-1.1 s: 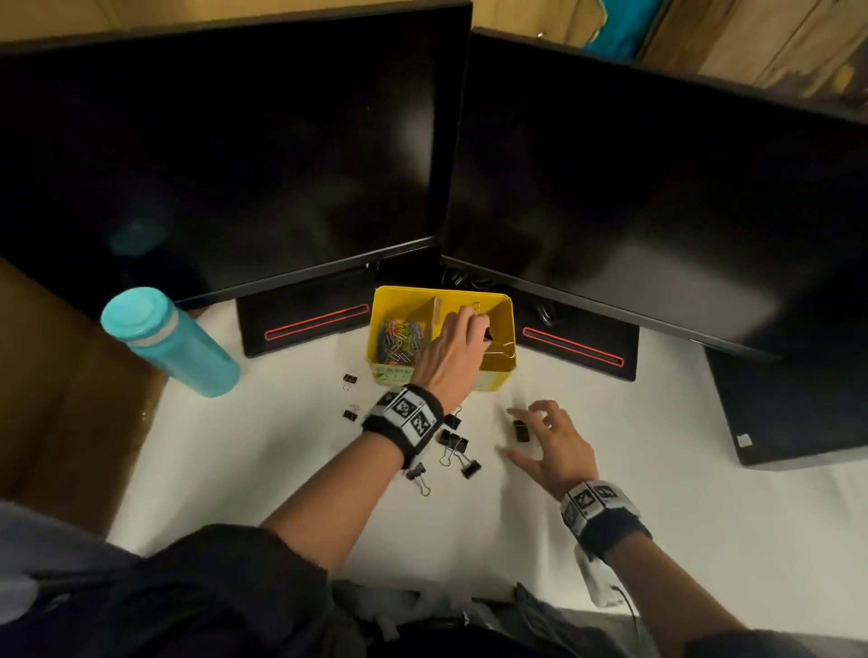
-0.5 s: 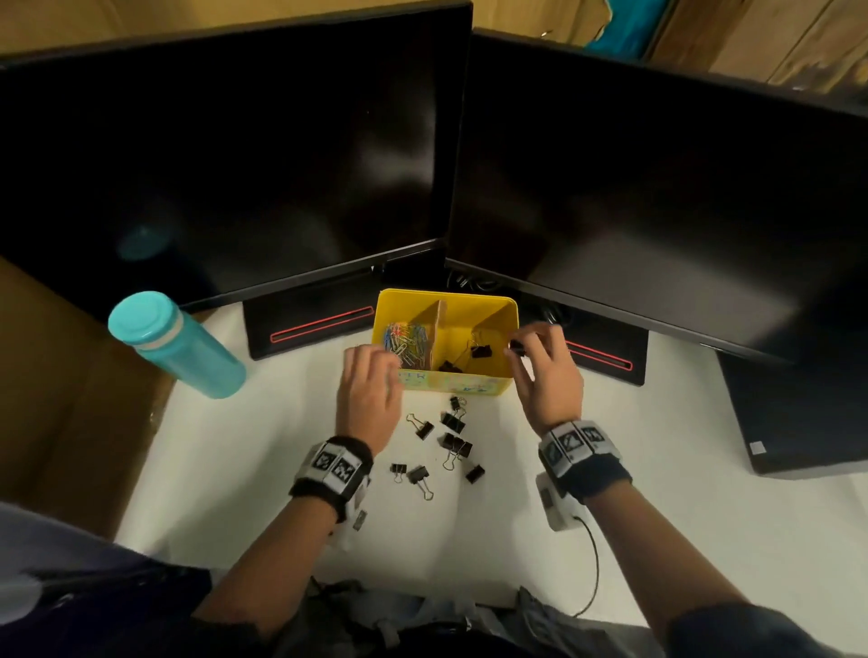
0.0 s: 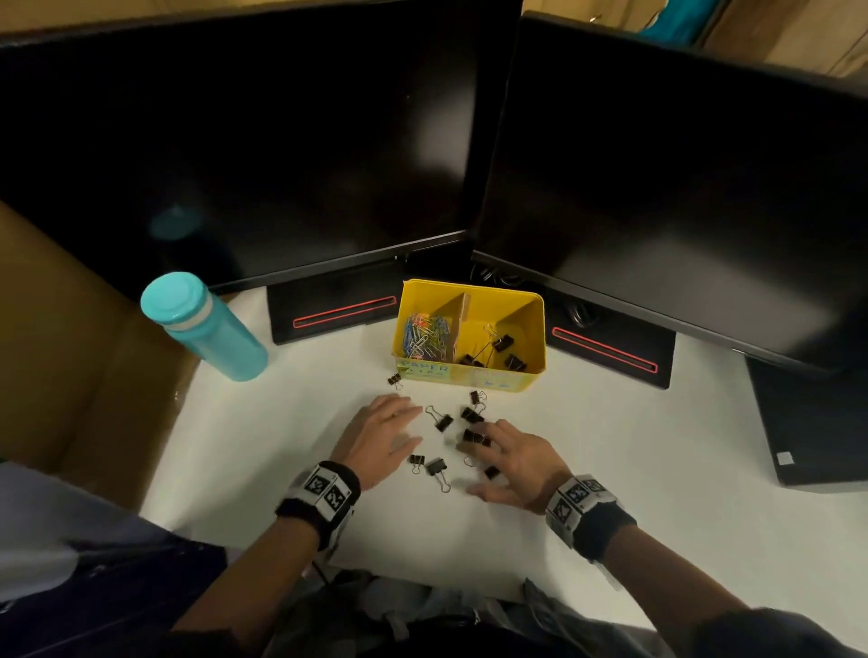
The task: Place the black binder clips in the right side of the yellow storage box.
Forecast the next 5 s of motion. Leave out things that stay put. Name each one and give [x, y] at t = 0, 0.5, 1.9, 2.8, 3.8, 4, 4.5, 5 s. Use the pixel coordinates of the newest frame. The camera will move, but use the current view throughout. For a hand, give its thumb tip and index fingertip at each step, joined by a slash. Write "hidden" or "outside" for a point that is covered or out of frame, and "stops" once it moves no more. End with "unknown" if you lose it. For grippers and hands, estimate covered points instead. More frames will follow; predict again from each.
small black binder clip: [395, 379] [395, 379] [395, 379] [395, 379] [381, 420] [384, 427] [394, 416] hidden
small black binder clip: [392, 438] [392, 438] [392, 438] [392, 438] [392, 438] [389, 452] [381, 480] hidden
black binder clip: [472, 415] [472, 415] [472, 415] [491, 450] [547, 459] hidden hidden hidden
large black binder clip: [476, 437] [495, 445] [512, 349] hidden hidden hidden hidden hidden
black binder clip: [437, 468] [437, 468] [437, 468] [481, 352] hidden hidden hidden hidden
black binder clip: [442, 422] [442, 422] [426, 464] [486, 357] hidden hidden hidden hidden
small black binder clip: [416, 460] [398, 447] hidden hidden hidden hidden hidden hidden
left hand: [423, 436]/[420, 404] [397, 463]/[414, 448] [410, 508]/[432, 483] [472, 360]/[480, 335] [377, 473]/[383, 424] [379, 474]/[392, 437] [356, 464]/[373, 451] [480, 360]/[475, 336]
right hand: [467, 484]/[460, 442] [487, 467]/[492, 457] [518, 377]/[510, 370] [505, 473]/[489, 454] [508, 346]/[501, 322] [514, 424]/[501, 406] [528, 481]/[500, 456] [525, 358]/[524, 331]

